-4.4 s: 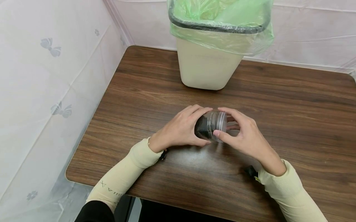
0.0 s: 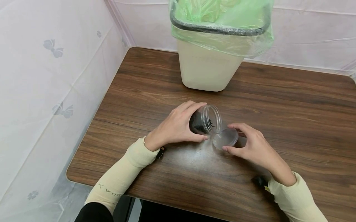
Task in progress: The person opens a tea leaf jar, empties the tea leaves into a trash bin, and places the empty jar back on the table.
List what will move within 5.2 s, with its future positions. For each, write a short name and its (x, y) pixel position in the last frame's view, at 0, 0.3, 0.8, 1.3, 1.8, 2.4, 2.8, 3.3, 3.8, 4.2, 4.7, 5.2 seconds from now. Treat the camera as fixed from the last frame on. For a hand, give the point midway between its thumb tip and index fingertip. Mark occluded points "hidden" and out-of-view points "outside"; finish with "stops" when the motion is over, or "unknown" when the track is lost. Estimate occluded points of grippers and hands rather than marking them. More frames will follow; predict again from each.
clear jar of tea leaves: (205, 120) (205, 119) (204, 117) (203, 115) (202, 112) (201, 109) (200, 107) (199, 105) (200, 102) (199, 101) (197, 100) (196, 96)
left hand: (202, 121) (202, 120) (202, 118) (201, 116) (200, 113) (199, 111) (198, 108) (197, 106) (198, 104) (197, 102) (196, 101) (194, 98)
right hand: (223, 138) (222, 140) (222, 143) (221, 143) (224, 133) (229, 121) (231, 115) (235, 111) (241, 106) (245, 102) (250, 94) (254, 89)

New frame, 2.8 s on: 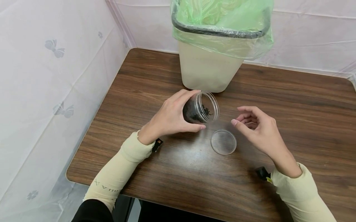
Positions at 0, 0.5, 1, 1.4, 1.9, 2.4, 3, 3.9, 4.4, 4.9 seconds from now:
clear jar of tea leaves: (201, 108) (200, 106) (200, 103) (200, 102) (198, 101) (197, 97) (194, 96) (193, 91) (194, 87) (193, 83)
left hand: (198, 109) (198, 107) (198, 105) (198, 103) (196, 102) (194, 99) (193, 97) (191, 92) (192, 89) (192, 85)
right hand: (231, 117) (235, 112) (241, 107) (245, 103) (250, 96) (254, 90) (259, 81) (267, 66) (270, 57) (272, 50)

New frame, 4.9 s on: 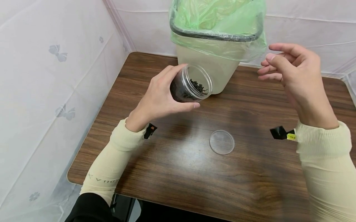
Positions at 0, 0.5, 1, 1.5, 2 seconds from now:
clear jar of tea leaves: (191, 84) (189, 79) (188, 77) (187, 74) (188, 70)
left hand: (190, 86) (189, 82) (187, 79) (187, 76) (187, 72)
right hand: (265, 52) (266, 47) (265, 43) (265, 38) (263, 32)

